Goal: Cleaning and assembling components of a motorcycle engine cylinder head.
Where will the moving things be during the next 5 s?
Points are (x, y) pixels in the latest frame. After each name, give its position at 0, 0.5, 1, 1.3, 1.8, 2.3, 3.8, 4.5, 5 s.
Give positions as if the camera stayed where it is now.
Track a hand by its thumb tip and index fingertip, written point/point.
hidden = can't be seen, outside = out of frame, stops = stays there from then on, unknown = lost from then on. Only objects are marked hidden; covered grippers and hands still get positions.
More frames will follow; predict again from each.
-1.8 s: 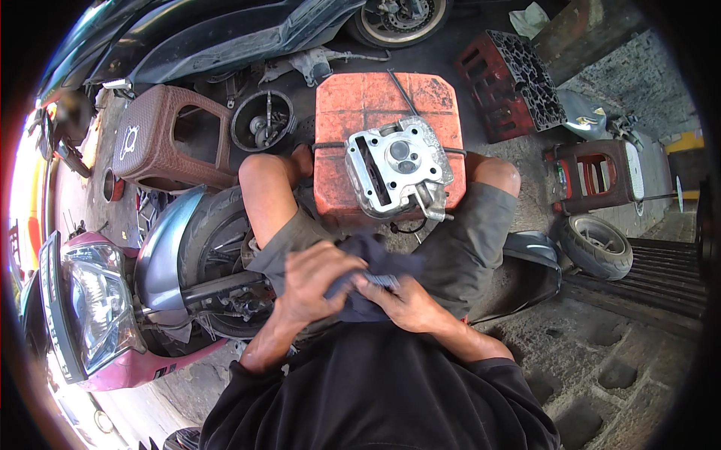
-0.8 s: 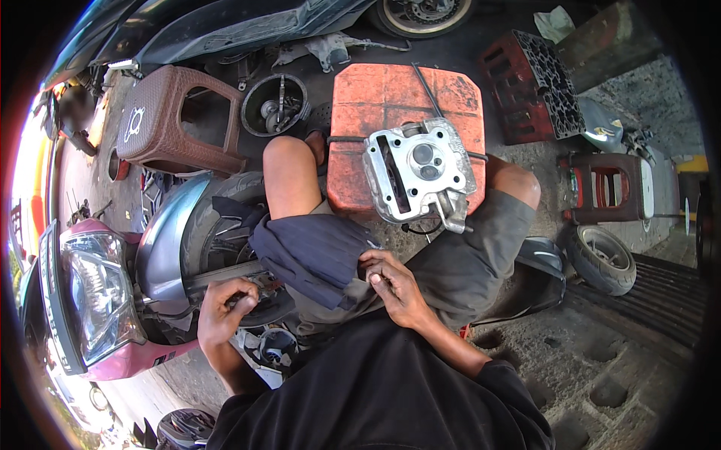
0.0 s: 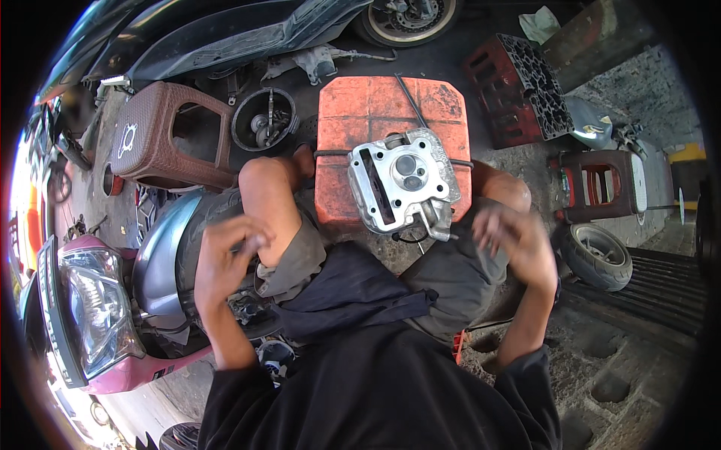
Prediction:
orange plastic stool: (392, 146) (392, 146) (392, 146) (390, 145) (384, 137) (383, 162) (373, 146) (371, 148) (365, 147)
silver cylinder head: (404, 182) (404, 182) (404, 182) (404, 182) (425, 157) (430, 185) (420, 157) (420, 157) (412, 162)
short black rubber hose: (411, 101) (441, 99) (480, 166) (481, 158) (482, 114) (472, 111) (476, 89) hidden hidden
long black rubber hose: (338, 153) (337, 152) (341, 153) (336, 150) (350, 149) (353, 192) (342, 183) (332, 193) (338, 185)
left hand: (265, 239)/(265, 237) (320, 147)/(322, 147) (331, 159)/(334, 143) (327, 151)/(327, 146) (331, 151)/(334, 147) (341, 195)/(339, 190) (334, 187)/(328, 185) (321, 194)/(321, 181) (344, 187)/(347, 169)
right hand: (484, 222)/(476, 226) (426, 80)/(435, 84) (459, 162)/(463, 165) (456, 152)/(468, 165) (457, 114)/(467, 124) (444, 119)/(456, 121) (459, 79)/(455, 84) (493, 233)/(493, 232) (450, 176)/(469, 117)

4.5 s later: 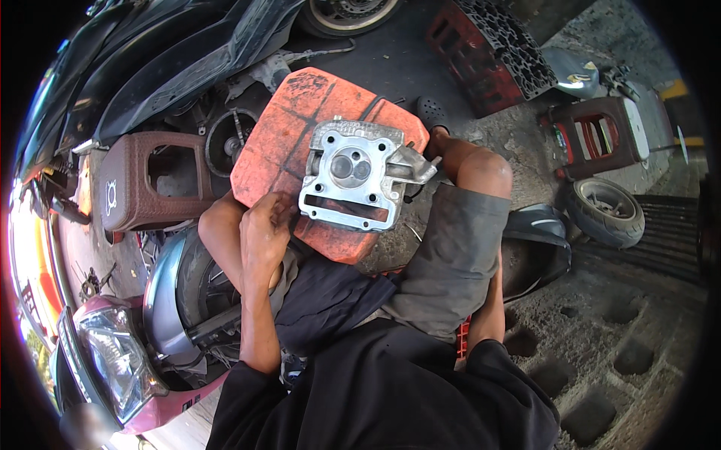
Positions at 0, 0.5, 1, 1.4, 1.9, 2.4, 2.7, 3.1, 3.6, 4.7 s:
silver cylinder head: (356, 177) (352, 176) (335, 193) (343, 182) (354, 182) stops
long black rubber hose: (295, 214) (302, 204) (308, 194) (293, 200) (307, 175) (314, 157) (315, 156) (316, 159) (311, 158) (316, 139)
left hand: (287, 216)/(285, 203) (308, 204)/(307, 185) (315, 171)/(316, 193) (324, 164)/(325, 185) (314, 172)/(315, 186) (323, 183)/(319, 181) (328, 180)/(326, 179) (323, 209)/(324, 179) (318, 207)/(322, 174) (330, 185)/(315, 161)
right hand: (490, 212)/(490, 211) (396, 184)/(408, 108) (341, 163)/(355, 117) (344, 126)/(342, 103) (386, 136)/(371, 130) (388, 137)/(367, 128) (377, 138)/(363, 132) (387, 131)/(365, 127) (388, 133)/(364, 128) (379, 133)/(356, 110)

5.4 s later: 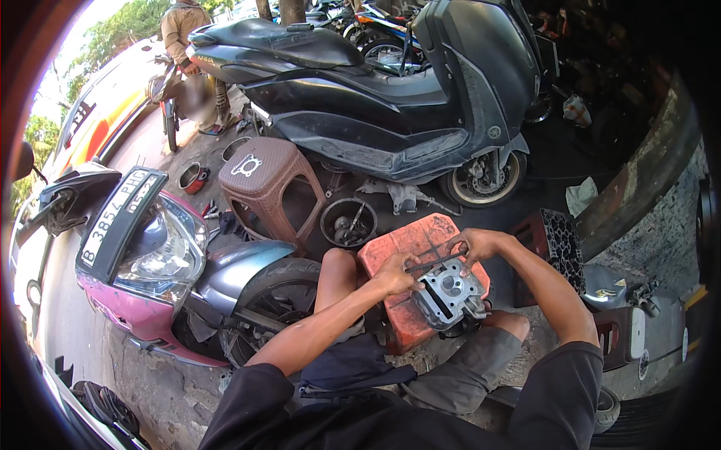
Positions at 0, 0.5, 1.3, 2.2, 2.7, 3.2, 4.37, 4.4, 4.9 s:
long black rubber hose: (433, 262) (433, 268) (439, 273) (442, 279) (440, 286) (440, 283) (435, 294) stops
left hand: (417, 290)/(416, 265) (423, 291)/(411, 272) (426, 302)/(408, 280) (434, 319)/(414, 297) (438, 320)/(410, 310) (427, 315)/(400, 295) (416, 352)/(392, 311) stops
right hand: (467, 277)/(450, 254) (463, 278)/(448, 258) (462, 279)/(449, 256) (463, 283)/(454, 260) (464, 282)/(456, 259) (462, 282)/(457, 260) (488, 264)/(480, 276) stops

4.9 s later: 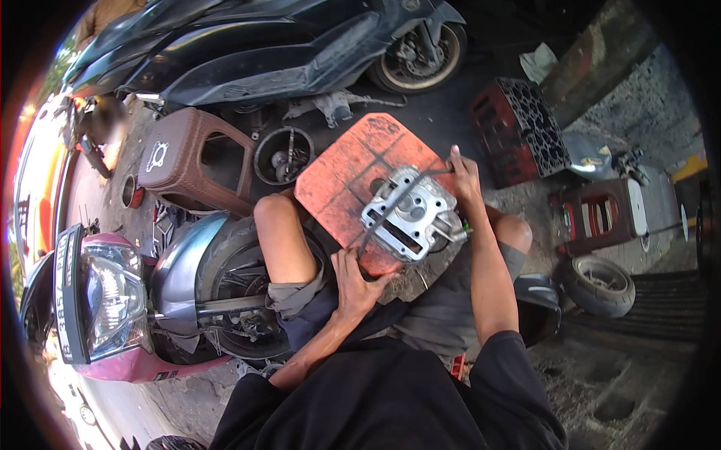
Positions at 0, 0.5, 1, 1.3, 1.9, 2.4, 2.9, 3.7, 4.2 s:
left hand: (396, 276)/(360, 246) (396, 274)/(359, 244) (377, 249)/(356, 219) (376, 240)/(358, 215) (375, 243)/(364, 217) (379, 242)/(368, 214) (373, 239)/(366, 217) (375, 243)/(361, 211) (375, 243)/(360, 209)
right hand: (453, 148)/(451, 172) (455, 147)/(451, 171) (485, 210)/(451, 203) (478, 222)/(453, 212) (462, 229)/(457, 215) (491, 228)/(469, 211) (461, 261)/(438, 252) (461, 255)/(443, 244) (460, 257)/(444, 247)

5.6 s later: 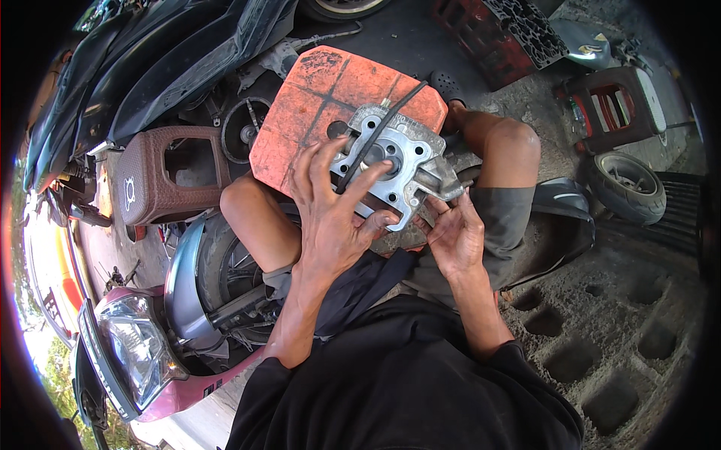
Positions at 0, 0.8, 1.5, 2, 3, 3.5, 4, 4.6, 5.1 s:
silver cylinder head: (389, 166) (389, 169) (393, 168) (394, 166) (385, 174) (388, 165) (392, 170) (389, 182) (389, 182)
short black rubber hose: hidden hidden hidden hidden hidden hidden hidden (479, 239) (457, 238)
left hand: (405, 220)/(383, 170) (404, 218)/(382, 169) (401, 215)/(379, 170) (402, 215)/(379, 169) (389, 219)/(355, 188) (403, 221)/(370, 193) (392, 217)/(367, 180) (469, 259)/(470, 216) (440, 240)/(440, 227)
right hand: (467, 189)/(442, 178) (423, 183)/(424, 173) (537, 90)/(517, 79) (428, 104)/(423, 88) (458, 213)/(458, 209) (454, 197)/(450, 191) (489, 196)/(490, 192) (518, 183)/(533, 130) (469, 206)/(441, 192)

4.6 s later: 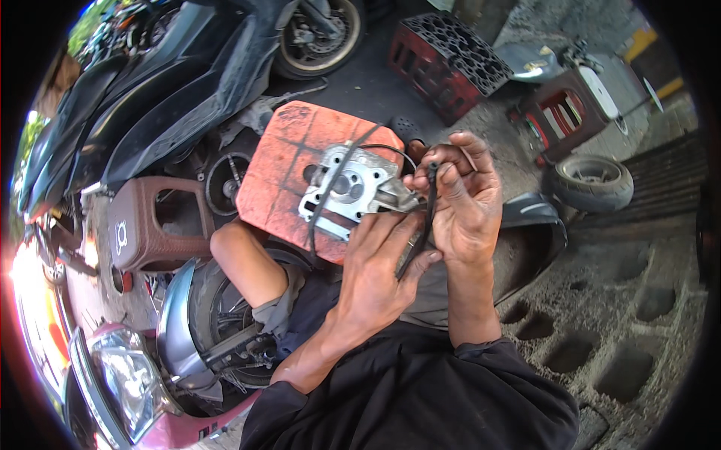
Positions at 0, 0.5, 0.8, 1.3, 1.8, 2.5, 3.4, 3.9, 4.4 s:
silver cylinder head: (351, 193) (351, 193) (365, 187) (372, 190) (377, 196) (376, 197) (369, 189) (372, 176) (371, 179)
short black rubber hose: (426, 225) (413, 236) (421, 246) (394, 233) (381, 227) (382, 221) hidden hidden hidden
left hand: (430, 255)/(421, 217) (404, 247)/(401, 235) (331, 199)/(334, 183) (350, 214)/(342, 189) (344, 207)/(335, 192) (341, 206)/(334, 193) (352, 229)/(343, 201) (356, 203)/(377, 157) (352, 211)/(370, 173)
right hand: (444, 172)/(452, 132) (417, 206)/(394, 203) (431, 209)/(415, 213) (384, 226)/(376, 216) (376, 223)/(370, 213) (376, 217)/(369, 217) (379, 226)/(377, 230) (380, 233)/(379, 236) (381, 245)/(376, 239)

